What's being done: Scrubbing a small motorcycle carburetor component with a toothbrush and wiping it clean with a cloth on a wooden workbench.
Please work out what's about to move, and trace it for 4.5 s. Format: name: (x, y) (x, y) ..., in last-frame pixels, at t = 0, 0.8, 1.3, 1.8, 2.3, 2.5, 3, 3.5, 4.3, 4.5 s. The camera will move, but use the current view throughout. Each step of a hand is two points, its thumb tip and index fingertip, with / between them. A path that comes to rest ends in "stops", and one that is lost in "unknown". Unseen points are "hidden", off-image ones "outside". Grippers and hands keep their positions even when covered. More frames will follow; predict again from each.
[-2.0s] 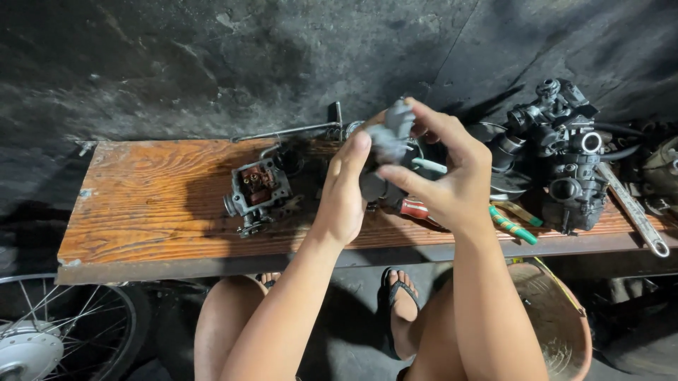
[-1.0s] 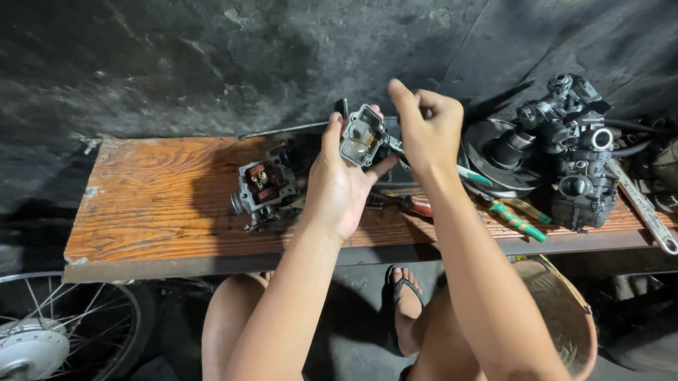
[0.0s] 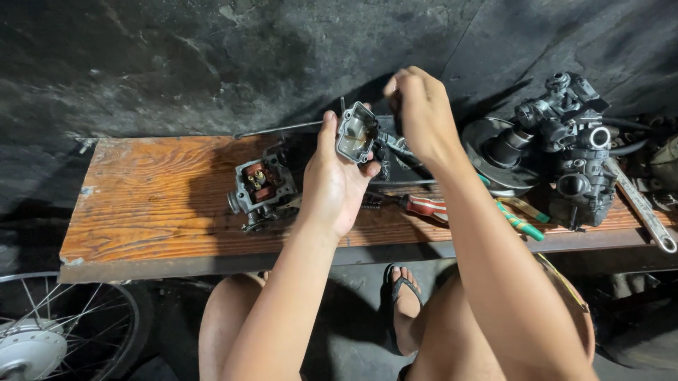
silver metal carburetor float bowl: (357, 133) (364, 127) (371, 129) (377, 131) (392, 148) (395, 151) (396, 149) (388, 150) (387, 143) (370, 133)
gray cleaning cloth: (394, 104) (397, 147) (386, 170) (398, 153) (402, 168) (409, 173) (407, 168) (419, 155) (423, 163) (402, 154)
left hand: (330, 110)/(367, 110) (341, 115)/(358, 115) (362, 120)/(374, 108) (361, 119)/(376, 116) (377, 127)/(387, 152) (385, 125)/(396, 154) (381, 128)/(383, 153) (374, 129)/(383, 145) (362, 120)/(371, 138) (346, 112)/(357, 129)
right hand: (399, 77)/(384, 95) (395, 147)/(397, 124) (386, 149)/(377, 142) (424, 132)/(410, 106) (409, 151)/(407, 127) (419, 160)/(412, 119) (418, 152)/(418, 130) (438, 150)/(430, 112) (440, 137)/(454, 126) (423, 150)/(429, 129)

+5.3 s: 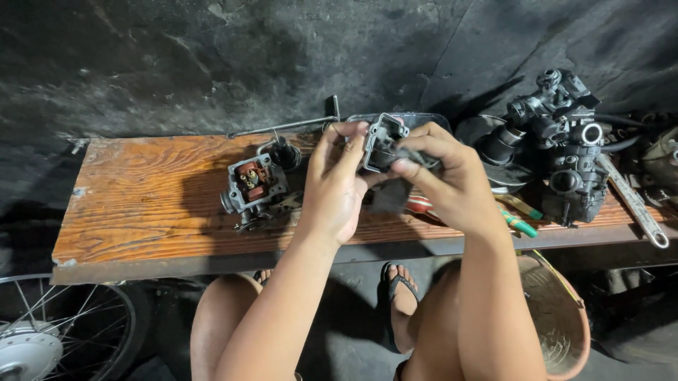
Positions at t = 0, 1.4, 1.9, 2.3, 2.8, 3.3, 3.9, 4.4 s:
silver metal carburetor float bowl: (383, 143) (388, 131) (399, 144) (384, 134) (386, 127) (391, 128) stops
gray cleaning cloth: (397, 182) (398, 190) (396, 194) (403, 179) (421, 148) (409, 192) (411, 198) (430, 164)
left hand: (363, 122)/(367, 132) (395, 158)/(378, 127) (404, 178)/(392, 146) (389, 161)/(372, 135) (382, 147)/(377, 116) (382, 141)/(378, 115) (386, 149)/(379, 120) (398, 146)/(390, 119)
right hand: (390, 164)/(389, 153) (394, 154)/(411, 140) (399, 162)/(403, 138) (381, 163)/(395, 136) (407, 147)/(410, 122) (415, 155)/(403, 153) (400, 155)/(397, 147) (408, 149)/(404, 127)

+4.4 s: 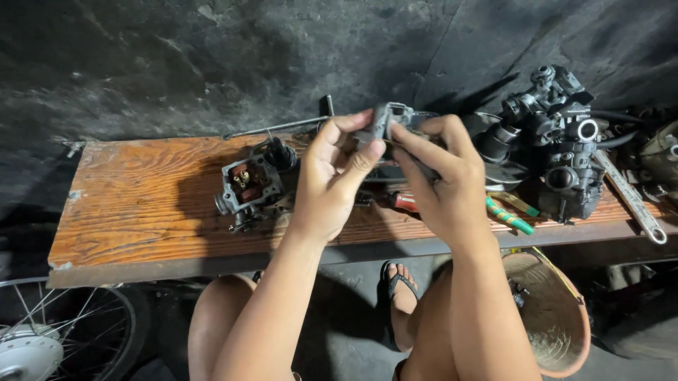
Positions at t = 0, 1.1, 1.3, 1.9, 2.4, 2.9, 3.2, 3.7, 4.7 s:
silver metal carburetor float bowl: (386, 126) (367, 117) (384, 126) (392, 132) (377, 120) (393, 132) (389, 142) (396, 157) (438, 151)
gray cleaning cloth: (421, 161) (440, 196) (420, 154) (412, 200) (420, 169) (427, 187) (416, 163) (372, 181) (371, 152)
left hand: (387, 144)/(380, 116) (369, 139)/(357, 110) (378, 144)/(372, 118) (388, 152)/(377, 123) (375, 145)/(362, 114) (368, 141)/(372, 117) (360, 139)/(369, 116) (375, 142)/(379, 123) (377, 152)/(366, 153)
right hand: (399, 147)/(394, 124) (448, 154)/(431, 151) (421, 137)/(419, 118) (408, 150)/(399, 148) (390, 150)/(386, 136) (443, 139)/(428, 139) (436, 129)/(440, 123) (395, 175)/(423, 91) (404, 174)/(440, 121)

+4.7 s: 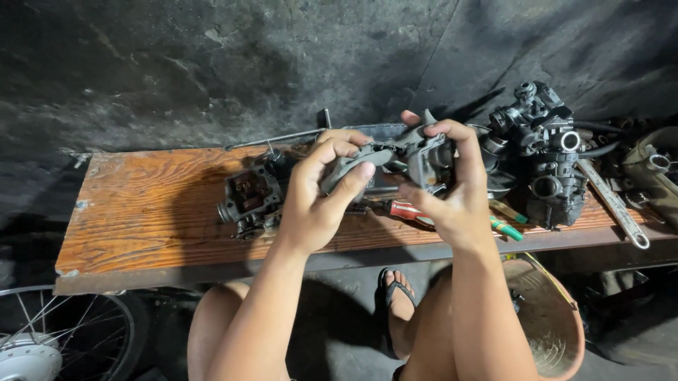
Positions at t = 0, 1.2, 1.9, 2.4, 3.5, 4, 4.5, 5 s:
silver metal carburetor float bowl: (428, 164) (389, 186) (395, 185) (395, 184) (416, 164) (414, 166) (419, 157) (422, 162)
gray cleaning cloth: (366, 165) (366, 168) (369, 182) (373, 184) (351, 163) (401, 173) (364, 163) (377, 150)
left hand: (371, 165)/(361, 165) (365, 174)/(377, 148) (374, 176)/(375, 140) (362, 175)/(376, 139) (328, 157)/(329, 123) (417, 202)/(406, 165) (371, 164)/(363, 152) (373, 161)/(376, 149)
right hand: (396, 185)/(429, 136) (371, 177)/(377, 145) (368, 182)/(379, 148) (370, 197)/(383, 152) (382, 186)/(416, 125) (400, 176)/(423, 141) (391, 171)/(430, 131) (393, 175)/(434, 128)

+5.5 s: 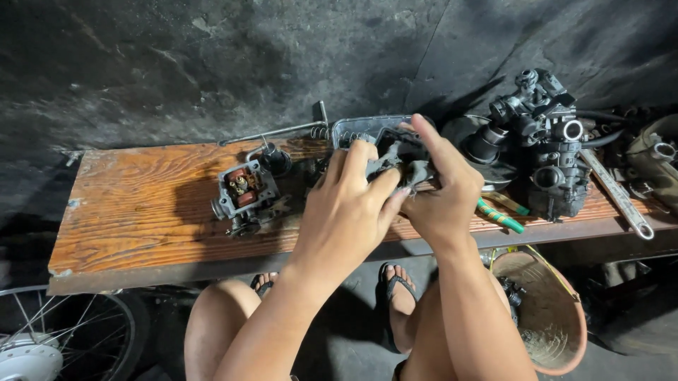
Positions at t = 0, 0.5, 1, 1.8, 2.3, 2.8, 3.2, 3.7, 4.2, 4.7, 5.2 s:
silver metal carburetor float bowl: (408, 159) (391, 166) (403, 162) (397, 165) (393, 173) (387, 170) (409, 162) (408, 160) (406, 168) (399, 175) (389, 197)
gray cleaning cloth: (390, 164) (378, 170) (386, 160) (362, 152) (364, 170) (367, 168) (379, 159) (353, 166) (358, 157) (357, 166) (345, 188)
left hand: (402, 191)/(390, 181) (389, 178)/(365, 178) (395, 177)/(403, 155) (358, 162)/(364, 139) (372, 209)/(377, 167) (389, 195)/(376, 179) (405, 192)/(401, 164) (384, 173)/(370, 163) (369, 181)/(379, 143) (360, 167)/(367, 148) (368, 191)/(358, 178)
right hand: (408, 172)/(416, 120) (388, 172)/(396, 133) (389, 162)/(405, 125) (381, 196)/(407, 129) (378, 207)/(395, 143) (382, 188)/(394, 142) (396, 182)/(418, 135) (395, 192)/(416, 129) (408, 199)/(409, 135) (403, 203)/(401, 142) (398, 215)/(380, 165)

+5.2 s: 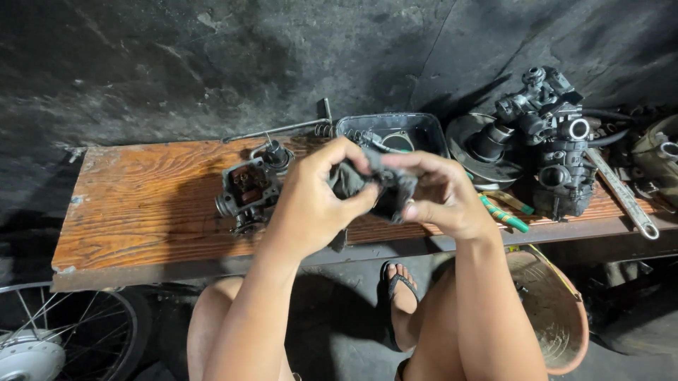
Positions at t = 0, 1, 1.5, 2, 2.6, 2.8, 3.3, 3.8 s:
silver metal carburetor float bowl: (395, 195) (409, 188) (385, 187) (392, 168) (393, 180) (388, 182) (394, 173) (390, 180)
gray cleaning cloth: (352, 185) (372, 173) (349, 178) (371, 160) (365, 172) (367, 165) (358, 168) (367, 167)
left hand: (375, 189)/(365, 175) (386, 173)/(379, 146) (362, 183)/(360, 163) (364, 155)/(366, 147) (369, 163)/(377, 150) (362, 161)/(379, 147) (341, 146)/(355, 125) (373, 168)/(381, 148)
right hand: (405, 213)/(386, 163) (430, 167)/(396, 149) (395, 184)/(379, 169) (412, 155)/(382, 149) (413, 162)/(392, 176) (406, 162)/(388, 171) (416, 144)/(387, 158) (412, 150)/(387, 181)

